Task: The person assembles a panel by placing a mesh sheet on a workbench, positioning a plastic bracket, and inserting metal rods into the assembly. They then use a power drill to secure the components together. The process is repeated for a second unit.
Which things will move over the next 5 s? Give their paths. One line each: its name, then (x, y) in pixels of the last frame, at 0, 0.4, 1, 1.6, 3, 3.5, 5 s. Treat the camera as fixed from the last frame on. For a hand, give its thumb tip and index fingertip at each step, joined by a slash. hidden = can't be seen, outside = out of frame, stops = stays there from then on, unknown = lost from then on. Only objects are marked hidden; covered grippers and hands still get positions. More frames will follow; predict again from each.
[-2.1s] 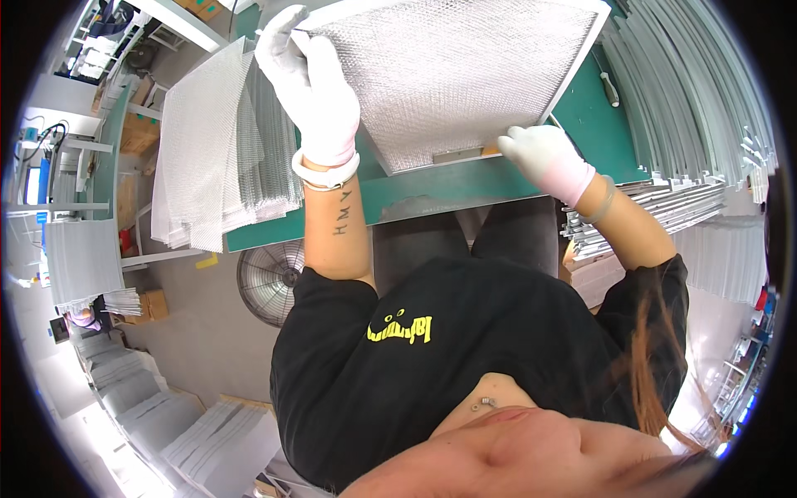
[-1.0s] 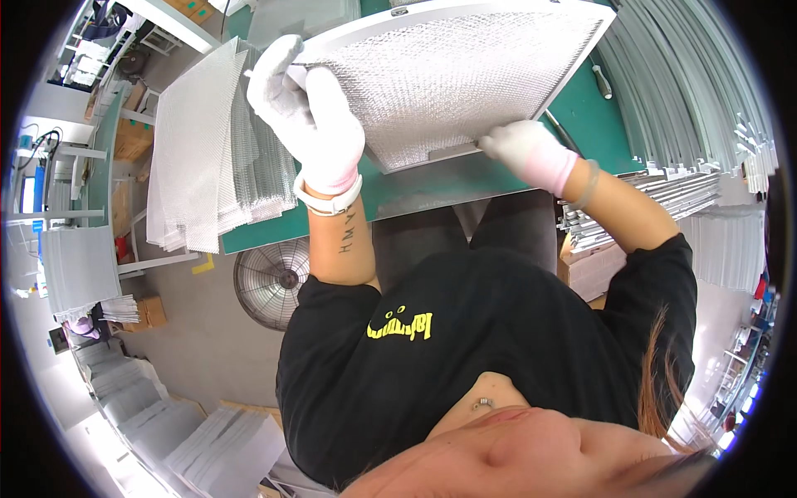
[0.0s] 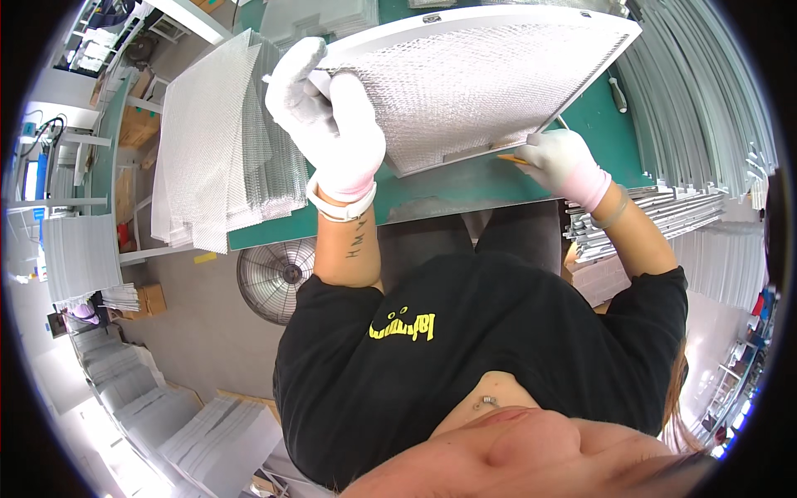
framed metal mesh filter panel: (463, 87) (466, 87) (470, 86) (487, 75) (436, 91) (426, 91) (426, 91)
yellow plastic scraper: (511, 158) (499, 152) (465, 154) (601, 126) (640, 141) stops
black-handled mallet: (563, 124) (563, 124) (563, 124) (563, 124) (653, 135) (620, 184) (593, 151)
left hand: (340, 78)/(293, 49) (345, 75)/(298, 46) (342, 65)/(308, 35) (371, 19)/outside (577, 101)/(577, 60) (545, 84)/(547, 78) (574, 82)/(561, 84)
right hand: (523, 163)/(528, 158) (512, 153)/(512, 151) (482, 158)/(485, 156) (609, 132)/(624, 118) (656, 192)/(661, 143) (578, 193)/(599, 161) unknown

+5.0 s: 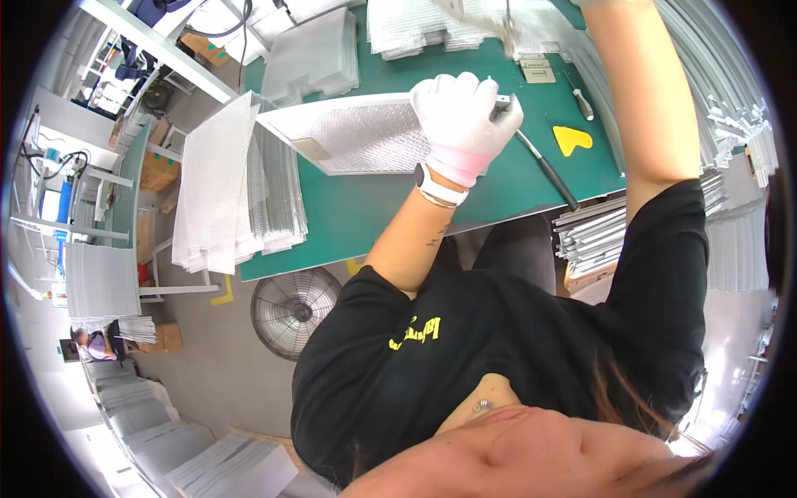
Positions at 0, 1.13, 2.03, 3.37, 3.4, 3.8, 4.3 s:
framed metal mesh filter panel: (380, 134) (364, 141) (378, 128) hidden hidden hidden (373, 128)
power drill with screw feeder: (498, 19) (399, 18) (457, 5) (395, 28) (389, 30) (396, 46) (423, 10)
left hand: (506, 99)/(492, 104) (501, 114)/(503, 104) (493, 110)/(496, 94) (503, 117)/(499, 112) (502, 117)/(498, 113) (506, 120)/(494, 118) (494, 115)/(485, 115)

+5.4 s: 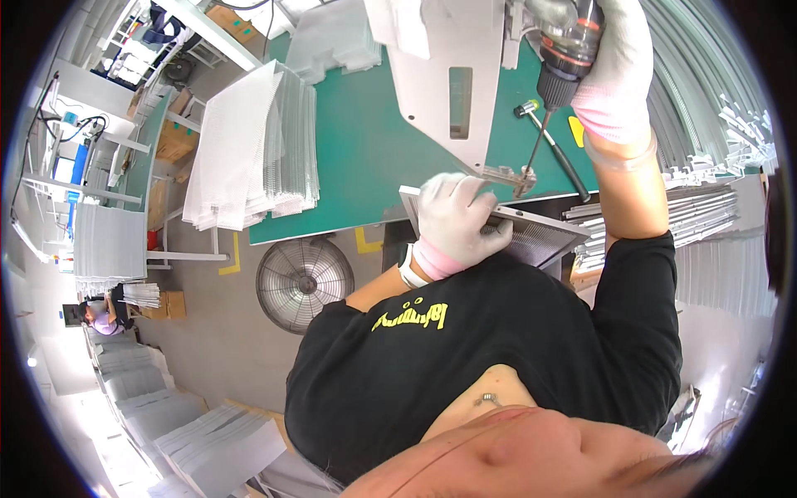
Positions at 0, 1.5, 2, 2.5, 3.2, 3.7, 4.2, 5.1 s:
framed metal mesh filter panel: (513, 233) (519, 226) (465, 133) (463, 131) hidden hidden hidden hidden
power drill with screw feeder: (486, 62) (492, 71) hidden hidden outside stops
notched metal mesh sheet: (230, 147) (230, 147) (230, 147) (230, 147) (230, 147) (230, 147) (223, 145) (209, 129)
left hand: (498, 217)/(492, 200) (511, 209)/(510, 187) (462, 27)/(443, 20) (464, 21)/(442, 17) (262, 186)/(228, 148) (267, 220)/(250, 169) (244, 220)/(233, 185) (281, 242)/(234, 205)

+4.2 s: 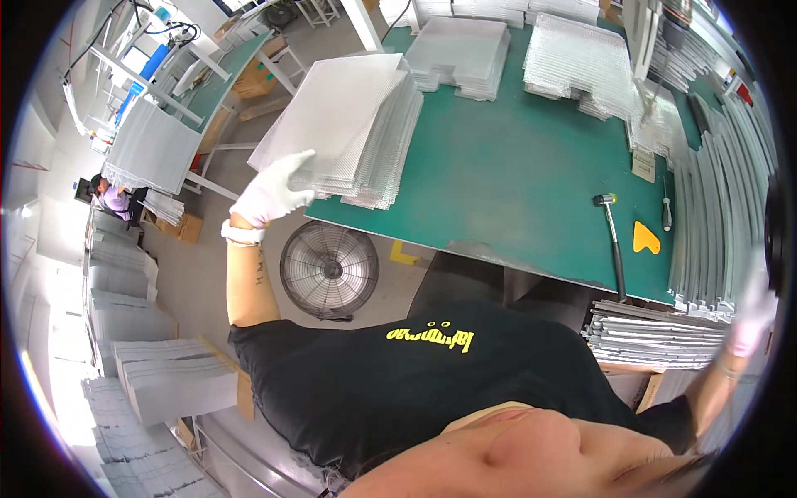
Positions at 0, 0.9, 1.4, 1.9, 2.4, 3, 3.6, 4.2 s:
notched metal mesh sheet: (334, 118) (344, 98) (511, 192) (524, 187) (521, 192) (520, 194) (529, 196) (529, 196)
left hand: (312, 194)/(313, 156) (356, 237)/(327, 184) (459, 236)/(452, 225) (469, 213)/(457, 191) (486, 232)/(466, 198) (484, 236)/(461, 200) (533, 104)/(516, 67) (549, 46)/(537, 18)
right hand: (745, 253)/(757, 219) (417, 84)/(406, 67) (568, 224)/(584, 203) (583, 226)/(586, 207) (562, 237)/(572, 215) (558, 241)/(569, 219) (606, 87)/(627, 81) (617, 79)/(625, 73)

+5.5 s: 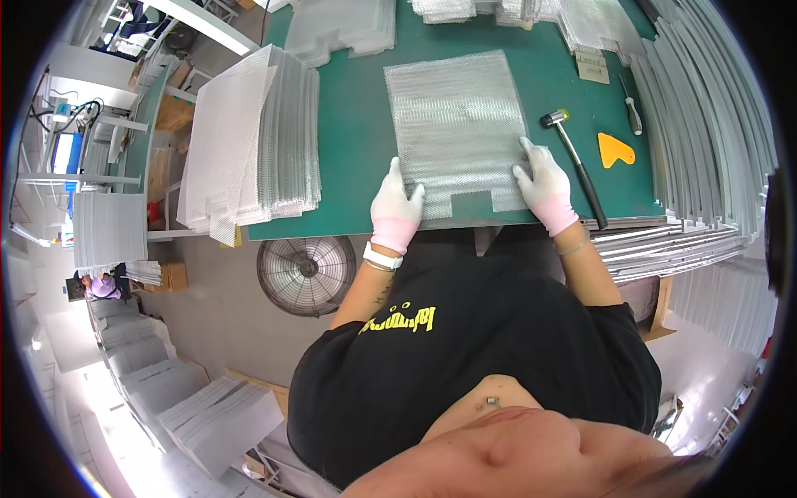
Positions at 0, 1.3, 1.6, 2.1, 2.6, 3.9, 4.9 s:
notched metal mesh sheet: hidden (341, 3) (316, 2) (432, 67) (449, 138) (461, 136) (461, 133)
left hand: (420, 186)/(393, 158) (372, 11)/(344, 9) outside (459, 197)/(395, 130) (398, 206)/(344, 157) (427, 179)/(415, 147) (417, 189)/(396, 152)
right hand: (517, 168)/(524, 138) (548, 172)/(554, 135) (542, 177)/(547, 148) (505, 136)/(483, 82) (544, 157)/(554, 110) (552, 93)/(550, 85) (564, 36)/(579, 47)

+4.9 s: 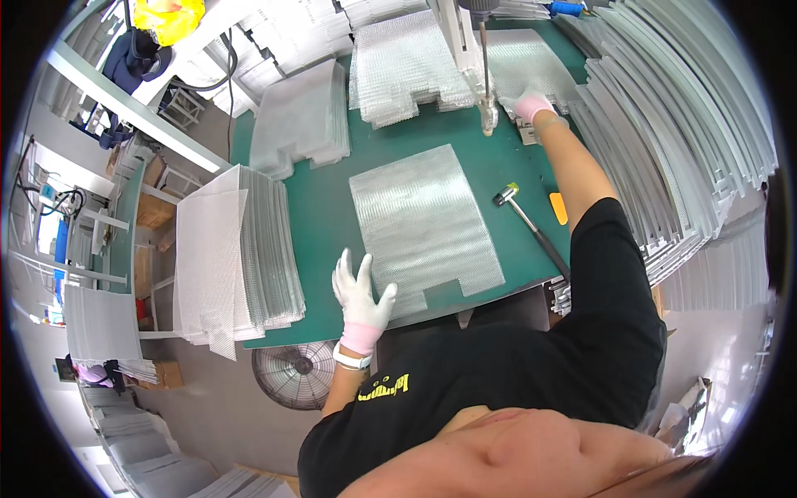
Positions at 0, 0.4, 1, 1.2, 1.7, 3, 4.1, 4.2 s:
notched metal mesh sheet: (527, 65) (527, 65) (527, 65) (527, 65) (527, 65) (556, 75) (532, 73) (531, 69)
right hand: (506, 103)/(521, 109) (512, 88)/(533, 81) (517, 101)/(525, 94) (503, 101)/(521, 95) (495, 82)/(516, 81) (523, 109)/(537, 104) (544, 38)/(545, 32) (548, 32)/(550, 25)

